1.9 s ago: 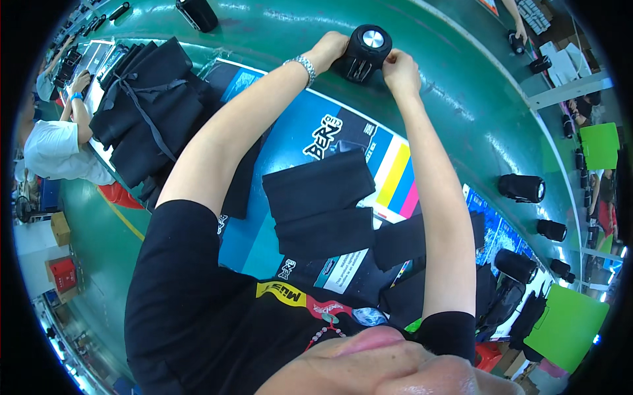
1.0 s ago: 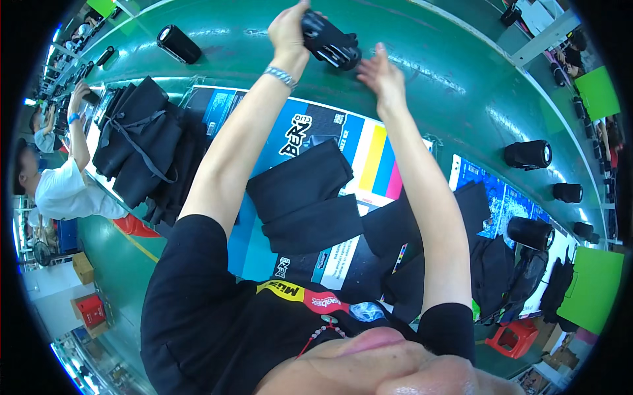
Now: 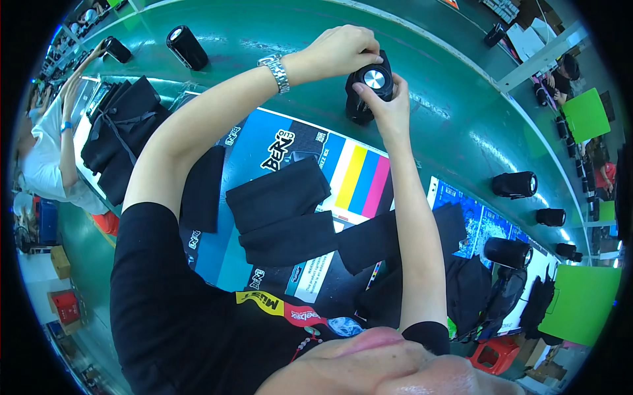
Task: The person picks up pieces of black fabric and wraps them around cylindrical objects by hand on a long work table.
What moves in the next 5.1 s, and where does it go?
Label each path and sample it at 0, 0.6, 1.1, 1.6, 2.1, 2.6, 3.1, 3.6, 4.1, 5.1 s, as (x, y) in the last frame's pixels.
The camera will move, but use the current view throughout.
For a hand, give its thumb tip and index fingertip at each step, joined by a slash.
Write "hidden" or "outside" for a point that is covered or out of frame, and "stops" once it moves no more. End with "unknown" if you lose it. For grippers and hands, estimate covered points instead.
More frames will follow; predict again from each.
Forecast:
black cylindrical speaker: (368, 91) (411, 114) (412, 109) (442, 152) stops
black fabric sleeve: (374, 65) (426, 95) (410, 110) (440, 153) stops
black fabric sleeve: (278, 193) (278, 193) (278, 193) (278, 193) (292, 166) (275, 159) (296, 187) (266, 239) (272, 208) (293, 51)
black fabric sleeve: (289, 239) (289, 239) (289, 239) (289, 239) (284, 244) (359, 237) (323, 227) (335, 257) (325, 226) (328, 70)
left hand: (382, 58)/(374, 53) (412, 44)/(407, 45) (397, 57)/(417, 83) (372, 65)/(374, 70) (288, 156)/(285, 152) (263, 134)/(263, 121) (284, 159)/(292, 142) (274, 151)/(298, 134) (256, 174)/(266, 179) (276, 34)/(277, 36)
right hand: (354, 87)/(385, 73) (438, 92)/(404, 77) (428, 78)/(408, 78) (455, 110)/(437, 108) (292, 240)/(297, 222) (369, 195)/(356, 198) (315, 175)/(317, 171) (300, 241)/(301, 230) (294, 190)/(296, 173) (310, 35)/(307, 38)

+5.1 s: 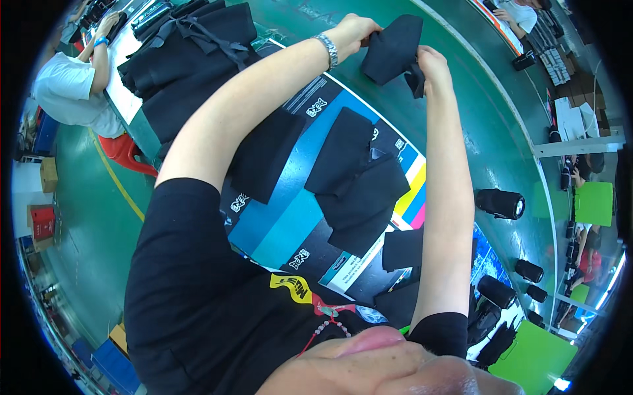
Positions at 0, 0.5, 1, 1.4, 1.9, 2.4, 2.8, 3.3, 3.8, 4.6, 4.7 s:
black cylindrical speaker: (374, 37) (374, 37) (402, 73) (416, 84) (456, 77) (449, 105) (454, 113) (452, 115) (451, 119) (457, 137) (457, 137)
black fabric sleeve: (393, 49) (399, 57) (394, 73) (402, 80) (442, 68) (447, 80) (452, 85) (456, 84) (455, 94) (449, 136) (451, 137)
black fabric sleeve: (415, 81) (414, 95) (406, 107) (412, 120) (430, 139) (428, 136) (440, 148) (448, 157) (459, 163) (470, 170) (472, 172)
left hand: (381, 24)/(381, 27) (413, 34)/(414, 43) (386, 53)/(387, 51) (395, 45)/(397, 52) (405, 31)/(425, 42) (461, 76)/(461, 69) (466, 87)/(457, 83) (476, 93)/(468, 86) (488, 113)/(486, 104) (469, 102)/(477, 125) (471, 110)/(470, 130)
right hand: (412, 42)/(406, 42) (418, 61)/(414, 60) (415, 79)/(409, 79) (414, 88)/(413, 86) (463, 95)/(448, 92) (431, 97)/(464, 102) (446, 103)/(467, 105) (454, 113)/(466, 108) (455, 123)/(471, 112) (486, 136)/(485, 132) (478, 140)/(477, 134)

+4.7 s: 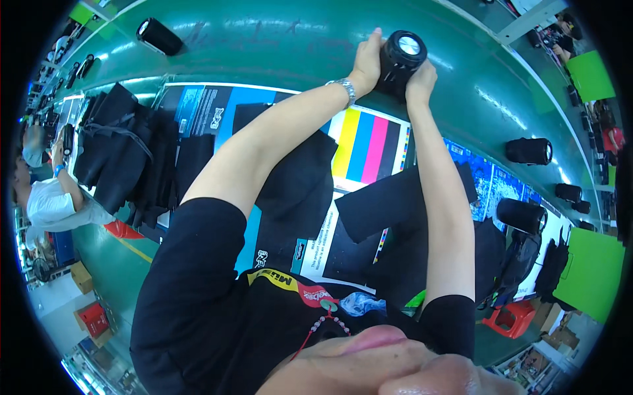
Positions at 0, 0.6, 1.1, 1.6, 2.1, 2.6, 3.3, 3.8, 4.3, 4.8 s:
black cylindrical speaker: (400, 63) (350, 29) (359, 30) stops
black cylindrical speaker: (521, 215) (521, 215) (521, 215) (506, 123) (526, 142) (526, 142) (526, 142) (526, 142) (526, 142) (536, 175)
black fabric sleeve: (399, 67) (351, 34) (358, 35) stops
black fabric sleeve: (408, 90) (421, 91) (520, 258) (502, 153) (508, 168) (514, 184) (520, 178) (519, 151) (517, 128) (516, 142)
left hand: (377, 27)/(396, 49) (314, 9)/(339, 22) (335, 8)/(358, 25) (314, 18)/(329, 26) (477, 151)/(475, 135) (516, 167)/(521, 160) (525, 178)/(529, 172) (524, 136)/(518, 133) (514, 115)/(510, 119) (511, 106)/(508, 113)
right hand: (416, 54)/(414, 49) (441, 85)/(435, 62) (548, 225)/(561, 227) (504, 112)/(528, 127) (556, 151)/(531, 135) (528, 193)/(528, 181) (525, 194)/(527, 181) (540, 153)/(541, 145) (526, 128)/(521, 131) (526, 126)/(520, 126)

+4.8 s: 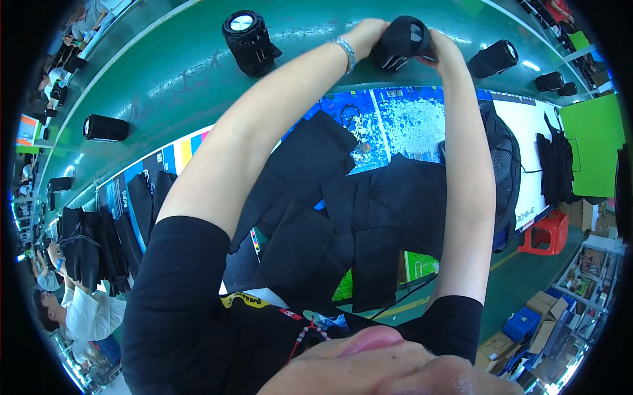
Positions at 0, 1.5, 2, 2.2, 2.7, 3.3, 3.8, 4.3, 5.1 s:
black cylindrical speaker: (398, 47) (208, 123) (139, 261) (122, 301) (148, 287) (172, 287) (170, 177) (237, 122) (226, 132)
black fabric sleeve: (405, 38) (275, 55) (186, 155) (158, 191) (183, 219) (152, 230) (151, 239) (158, 241) (131, 222)
left hand: (368, 5)/(374, 15) outside/(301, 11) (139, 115)/(195, 104) (107, 162)/(165, 145) (112, 190)/(175, 185) (104, 200)/(129, 220) (110, 226)/(119, 228) (120, 219)/(129, 221) (88, 194)/(99, 187)
right hand: (398, 12)/(393, 17) (282, 66)/(282, 36) (180, 194)/(183, 141) (158, 229)/(158, 176) (186, 241)/(203, 191) (192, 259)/(206, 248) (225, 166)/(225, 122) (289, 109)/(260, 63) (138, 234)/(139, 217)

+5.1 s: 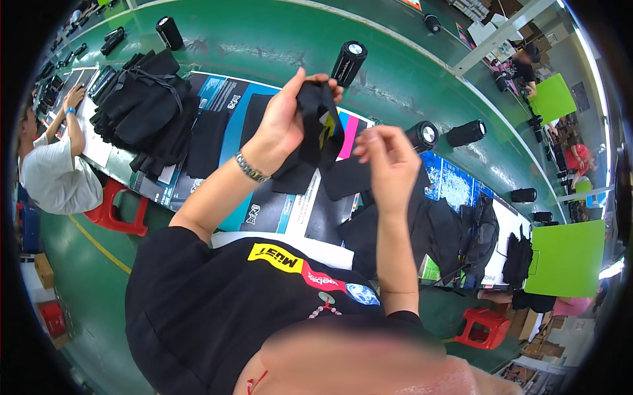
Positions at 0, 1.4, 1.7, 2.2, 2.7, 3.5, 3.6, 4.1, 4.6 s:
black cylindrical speaker: (348, 63) (348, 63) (348, 63) (348, 63) (348, 63) (380, 84) (379, 83) (387, 64) (365, 45)
black fabric sleeve: (319, 120) (397, 61) (378, 51) (355, 57) (370, 66) (378, 87) (377, 86) (399, 62) (369, 30)
left hand: (303, 69)/(325, 79) (364, 58)/(368, 57) (366, 51)/(367, 55) (339, 61)/(338, 67) (367, 62)/(368, 71) (359, 78)/(355, 70) (367, 71)/(363, 65) (341, 37)/(351, 45) (366, 47)/(366, 46)
right hand: (367, 136)/(372, 129) (397, 76)/(399, 72) (395, 65)/(395, 65) (368, 72)/(365, 75) (380, 84)/(374, 84) (377, 106)/(377, 107) (377, 107)/(378, 108) (382, 76)/(368, 80) (341, 76)/(371, 66)

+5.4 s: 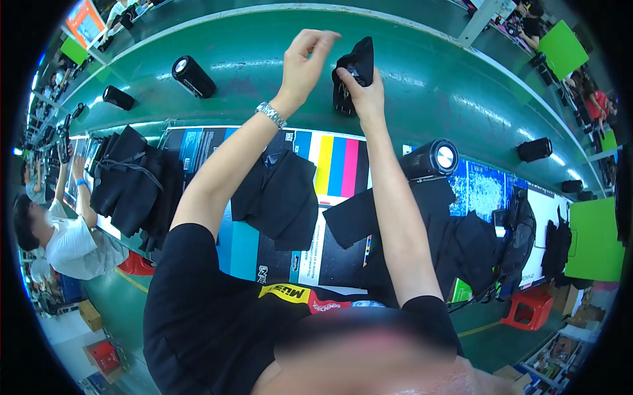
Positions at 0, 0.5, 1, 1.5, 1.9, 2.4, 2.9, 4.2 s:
black cylindrical speaker: (348, 91) (327, 106) (347, 95) (322, 146) stops
black fabric sleeve: (358, 63) (335, 88) (347, 98) (323, 146) stops
black fabric sleeve: (285, 191) (285, 191) (285, 191) (285, 191) (281, 193) (294, 200) (290, 196) (238, 216)
black fabric sleeve: (298, 231) (298, 231) (298, 231) (298, 231) (298, 231) (294, 227) (294, 224) (268, 252)
left hand: (331, 42)/(332, 42) (330, 48)/(355, 67) (337, 73)/(347, 87) (300, 72)/(309, 69) (284, 183)/(274, 172) (298, 179)/(302, 174) (275, 167)/(283, 169) (253, 184)/(262, 184)
right hand: (329, 76)/(351, 68) (398, 57)/(362, 68) (373, 75)/(366, 82) (399, 102)/(387, 105) (304, 182)/(319, 170) (326, 157)/(322, 145) (338, 157)/(323, 154) (268, 160)/(273, 155)

